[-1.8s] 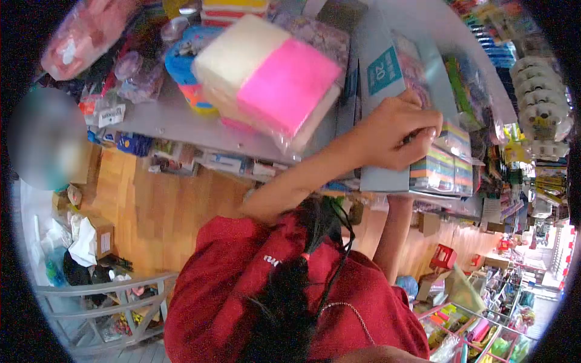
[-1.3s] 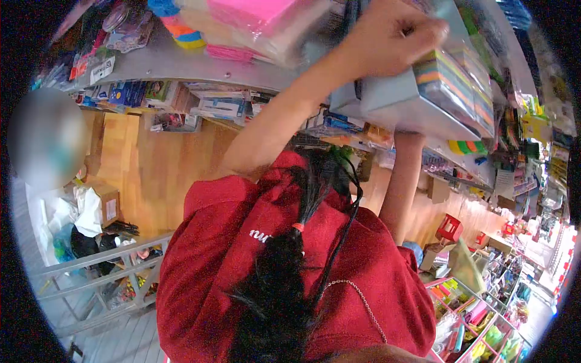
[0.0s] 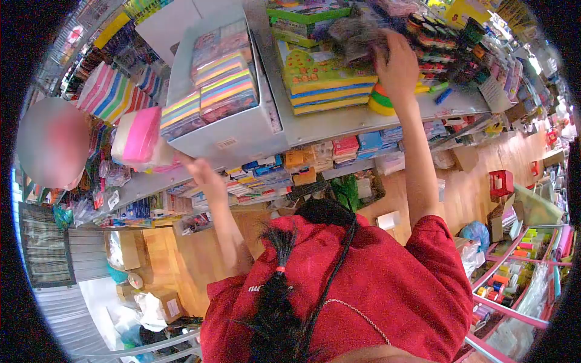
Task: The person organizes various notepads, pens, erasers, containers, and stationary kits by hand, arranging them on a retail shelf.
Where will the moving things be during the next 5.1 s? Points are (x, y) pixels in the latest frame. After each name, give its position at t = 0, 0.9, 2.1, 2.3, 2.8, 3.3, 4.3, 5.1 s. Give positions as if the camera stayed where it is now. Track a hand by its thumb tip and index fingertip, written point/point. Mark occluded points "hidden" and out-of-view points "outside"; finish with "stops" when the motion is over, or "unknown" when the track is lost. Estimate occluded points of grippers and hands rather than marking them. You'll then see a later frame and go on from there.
gray fuzzy cloth: (356, 36) (385, 154) (111, 207) (124, 179) (109, 213) (65, 223) (91, 203) (91, 203)
purple star-shaped jar: (113, 172) (113, 172) (113, 172) (113, 172) (113, 172) (113, 172) (113, 172) (126, 157)
left hand: (202, 155)/(176, 141) (347, 196)/(335, 155) (121, 213)/(105, 207) (138, 193)/(127, 182) (108, 224)/(106, 221) (68, 225)/(67, 223) (115, 190)/(94, 178) (122, 174)/(105, 156)
right hand: (373, 48)/(384, 32) (393, 170)/(408, 147) (241, 196)/(233, 188) (214, 199)/(209, 192) (185, 204)/(182, 201) (177, 209)/(178, 205) (176, 247)/(174, 243) (136, 223)/(136, 219)

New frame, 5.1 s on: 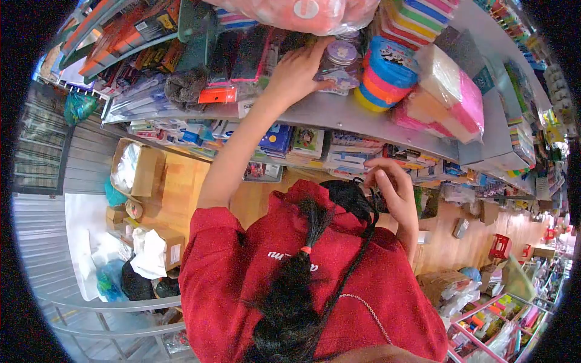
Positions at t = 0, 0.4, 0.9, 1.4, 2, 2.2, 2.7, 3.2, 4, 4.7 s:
packaged whiteboard eraser with white header: (254, 93) (254, 93) (254, 93) (254, 93) (254, 93) (254, 93) (254, 93) (254, 71) (254, 69) (260, 75)
packaged black and pink eraser: (251, 54) (251, 54) (251, 54) (251, 54) (251, 47) (255, 46) (294, 38) (297, 37) stops
purple star-shaped jar: (340, 66) (339, 65) (325, 70) stops
left hand: (332, 82)/(328, 39) (339, 110)/(332, 70) (288, 60)/(286, 42) (229, 78)/(222, 57) (253, 88)/(245, 55) (254, 82)/(250, 55) (290, 64)/(293, 47) (270, 105)/(258, 76) (257, 85)/(257, 65) (252, 69)/(260, 58)
right hand: (377, 173)/(367, 166) (370, 169)/(359, 163) (373, 172)/(364, 165) (292, 62)/(285, 49) (291, 48)/(291, 37) (292, 67)/(292, 56) (301, 65)/(298, 56) (299, 63)/(291, 37) (300, 55)/(288, 31) (303, 54)/(292, 33)

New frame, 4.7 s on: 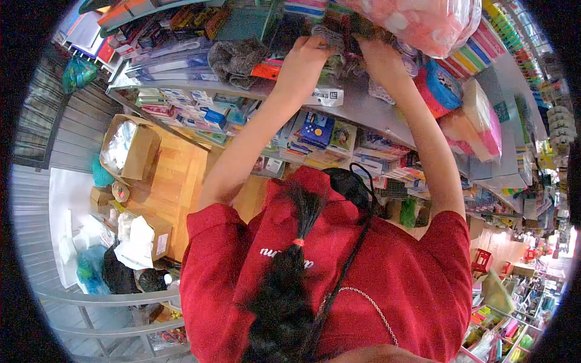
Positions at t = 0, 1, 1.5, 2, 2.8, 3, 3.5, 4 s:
packaged whiteboard eraser with white header: (329, 65) (325, 76) (322, 76) (325, 76) (318, 82) (319, 108) (286, 136) (256, 82)
left hand: (323, 58)/(331, 49) (325, 51)/(326, 47) (326, 46)/(327, 40) (327, 93)/(318, 74) (331, 75)/(319, 70) (334, 112)/(318, 94) (298, 147)/(277, 119) (292, 126)/(276, 86)
right hand: (364, 57)/(358, 34) (369, 55)/(359, 34) (363, 51)/(358, 31) (328, 48)/(333, 33) (332, 37)/(336, 34) (328, 39)/(331, 38) (326, 38)/(329, 30) (374, 42)/(373, 39)

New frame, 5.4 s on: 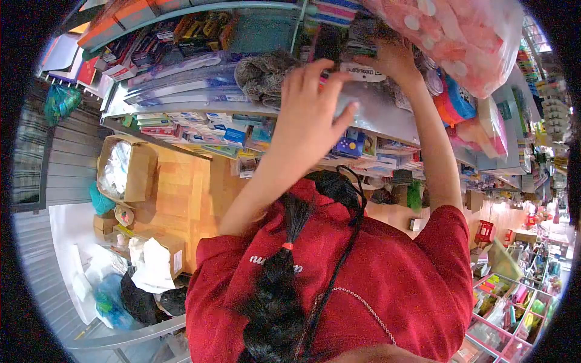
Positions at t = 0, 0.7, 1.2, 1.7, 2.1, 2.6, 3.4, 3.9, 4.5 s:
packaged whiteboard eraser with white header: (363, 53) (364, 70) stops
packaged black eraser with orange header: (327, 47) (328, 47) (356, 66) (356, 42) (368, 52) (367, 47) (362, 48) (365, 49) (371, 48)
packaged eraser with maroon header: hidden hidden hidden (319, 62) (319, 62) (327, 78) (340, 106) (423, 102) (391, 45)
left hand: (351, 107)/(347, 79) (348, 72)/(329, 47) (371, 83)/(349, 50) (372, 53)/(364, 38) (379, 45)/(373, 40) (368, 32)/(363, 26) (372, 38)/(365, 24) (375, 37)/(374, 19) (371, 34)/(368, 26)
right hand: (356, 60)/(371, 35) (375, 56)/(389, 39) (405, 68)/(405, 44) (407, 62)/(404, 50) (343, 117)/(344, 101) (316, 89)/(320, 68) (353, 122)/(356, 114) (424, 123)/(433, 119) (401, 63)/(396, 42)

